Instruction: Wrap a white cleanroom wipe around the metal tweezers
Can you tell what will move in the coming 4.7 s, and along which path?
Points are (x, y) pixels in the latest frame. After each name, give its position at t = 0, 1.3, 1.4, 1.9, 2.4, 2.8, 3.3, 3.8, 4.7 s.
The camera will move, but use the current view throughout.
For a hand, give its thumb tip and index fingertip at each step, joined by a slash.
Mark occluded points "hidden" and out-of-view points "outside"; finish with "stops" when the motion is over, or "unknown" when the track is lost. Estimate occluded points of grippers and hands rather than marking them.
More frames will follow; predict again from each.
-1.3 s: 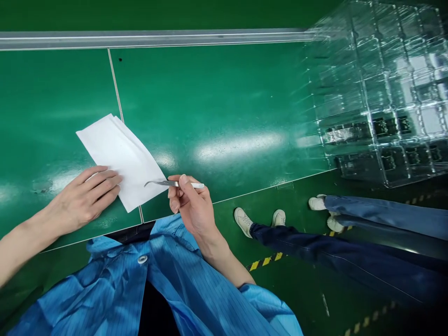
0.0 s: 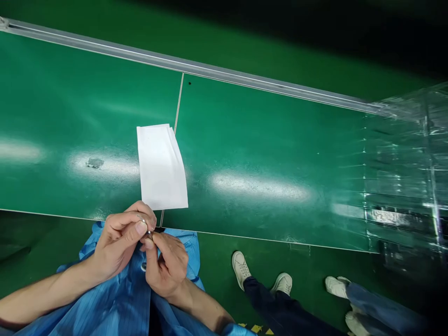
curved metal tweezers: (149, 234) (138, 236) (138, 238) (141, 218) (141, 219) (142, 219) (131, 229) (112, 212) (151, 204)
left hand: (144, 223)/(151, 232) (140, 224)/(137, 238) (142, 225)/(140, 237) (138, 222)/(147, 221) (138, 223)/(144, 226) (141, 220)/(146, 218) (139, 211)/(144, 210) (116, 193)/(117, 192) (142, 207)/(145, 200)
right hand: (150, 241)/(143, 238) (147, 214)/(141, 217) (147, 217)/(147, 222) (152, 207)/(153, 218) (150, 207)/(149, 217) (153, 206)/(152, 217) (168, 207)/(166, 212) (154, 210)/(152, 204) (162, 214)/(157, 198)

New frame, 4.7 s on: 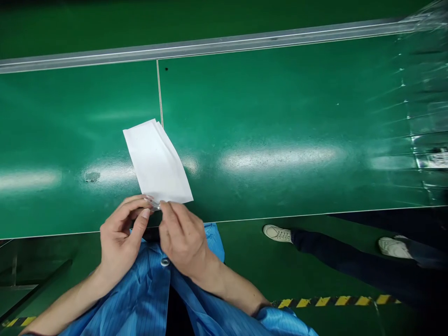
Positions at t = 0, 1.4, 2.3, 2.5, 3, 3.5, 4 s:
white cleanroom wipe: (158, 163) (158, 163) (158, 163) (158, 163) (158, 163) (148, 180) (145, 171)
curved metal tweezers: (155, 206) (143, 215) (139, 223) (132, 227) (151, 177) (150, 170) (145, 189)
left hand: (147, 211)/(149, 203) (127, 222)/(133, 221) (118, 239)/(119, 232) (115, 236)/(121, 223) (117, 194)/(125, 188) (133, 157)/(125, 157) (127, 149)/(121, 150)
right hand: (168, 214)/(160, 199) (151, 218)/(146, 216) (147, 222)/(143, 220) (140, 224)/(137, 222) (153, 176)/(148, 178) (151, 171)/(148, 172) (147, 187)/(142, 193)

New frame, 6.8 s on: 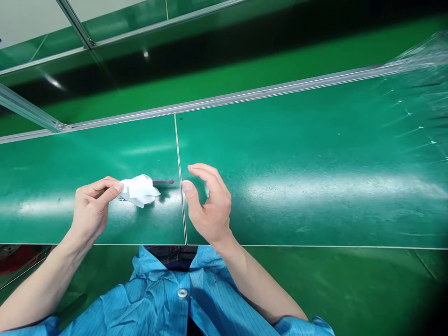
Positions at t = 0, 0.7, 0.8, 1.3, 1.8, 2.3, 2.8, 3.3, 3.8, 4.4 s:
white cleanroom wipe: (139, 190) (137, 193) (141, 199) (147, 217) (149, 212) (148, 203) (144, 201) (147, 217) (162, 213) (171, 225)
left hand: (123, 185)/(123, 189) (111, 194)/(112, 198) (115, 196)/(117, 199) (125, 203)/(132, 205) (136, 191)/(136, 196) (138, 190)/(137, 194) (140, 195)/(139, 202) (148, 199)/(145, 208) (151, 193)/(155, 204) (140, 224)/(148, 209)
right hand: (185, 184)/(185, 173) (153, 203)/(146, 184) (157, 190)/(150, 171) (143, 213)/(134, 207) (147, 202)/(152, 218) (152, 196)/(149, 202) (154, 196)/(165, 206) (159, 193)/(165, 202) (157, 209)/(159, 205) (154, 225)/(154, 224)

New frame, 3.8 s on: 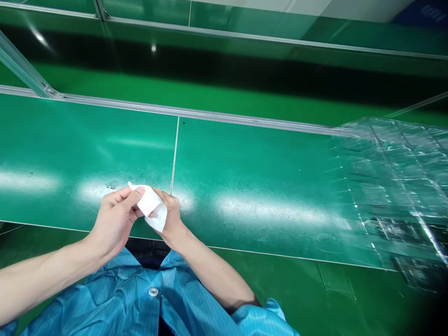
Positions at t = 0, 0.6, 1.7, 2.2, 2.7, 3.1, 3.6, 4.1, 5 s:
white cleanroom wipe: (152, 205) (158, 218) (153, 218) (150, 227) (148, 216) (143, 210) (144, 212) (149, 246) (153, 235)
left hand: (149, 185)/(150, 196) (132, 212)/(144, 200) (146, 215)/(127, 218) (133, 221)/(133, 227) (118, 223)/(129, 223) (116, 222)/(127, 219) (114, 228)/(124, 225) (131, 226)/(142, 222) (148, 218)/(151, 217)
right hand: (143, 201)/(146, 198) (139, 216)/(138, 215) (151, 215)/(152, 224) (141, 224)/(148, 230) (153, 219)/(151, 216) (149, 224)/(146, 218) (153, 235)/(152, 220) (146, 234)/(160, 244) (154, 220)/(162, 237)

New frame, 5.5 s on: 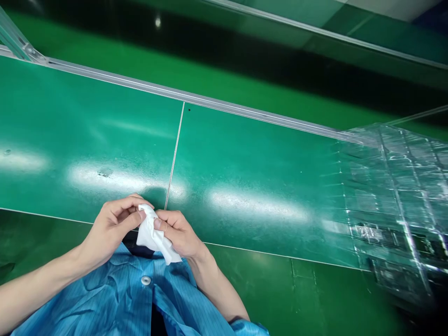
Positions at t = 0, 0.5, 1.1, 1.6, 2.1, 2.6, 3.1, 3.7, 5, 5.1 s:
white cleanroom wipe: (155, 235) (160, 232) (150, 235) (137, 209) (150, 222) (146, 214) (139, 182) (134, 169) (138, 183) (139, 183)
curved metal tweezers: hidden hidden hidden (156, 226) (158, 202) (160, 181) (161, 163) hidden hidden hidden
left hand: (149, 211)/(152, 211) (147, 208)/(145, 214) (146, 214)/(147, 215) (143, 205)/(138, 211) (136, 201)/(144, 200) (132, 204)/(142, 200) (130, 182)/(128, 186) (125, 174)/(124, 175) (117, 197)/(128, 187) (121, 198)/(132, 189)
right hand: (152, 220)/(159, 232) (157, 213)/(153, 224) (150, 217)/(160, 235) (143, 216)/(138, 200) (146, 204)/(139, 208) (145, 197)/(144, 206) (164, 176)/(160, 168) (121, 204)/(128, 178) (146, 187)/(151, 173) (148, 184)/(153, 178)

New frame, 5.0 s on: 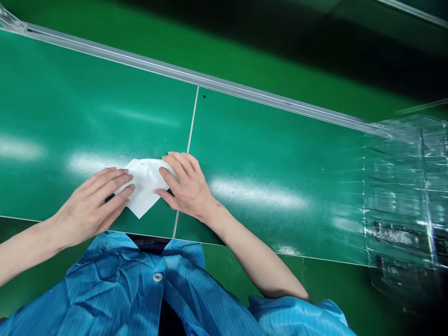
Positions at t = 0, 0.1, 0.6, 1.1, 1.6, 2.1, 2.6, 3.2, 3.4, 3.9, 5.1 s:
white cleanroom wipe: (146, 184) (147, 184) (150, 186) (145, 186) (145, 176) (141, 182) (140, 191) (143, 177) (139, 186) (135, 186) (148, 211)
left hand: (124, 200)/(135, 190) (128, 200)/(140, 192) (144, 164)/(143, 155) (143, 159)/(143, 162) (146, 164)/(144, 157) (144, 174)/(144, 171) (144, 184)/(145, 182) (137, 178)/(139, 183) (139, 176)/(140, 184) (146, 178)/(136, 178) (138, 229)/(128, 219)
right hand: (155, 188)/(160, 172) (157, 185)/(161, 177) (162, 176)/(164, 176) (156, 161)/(153, 161) (152, 159)/(147, 162) (151, 167)/(145, 172) (152, 175)/(146, 180) (155, 175)/(143, 170) (148, 174)/(141, 164) (162, 159)/(156, 157) (180, 176)/(174, 166)

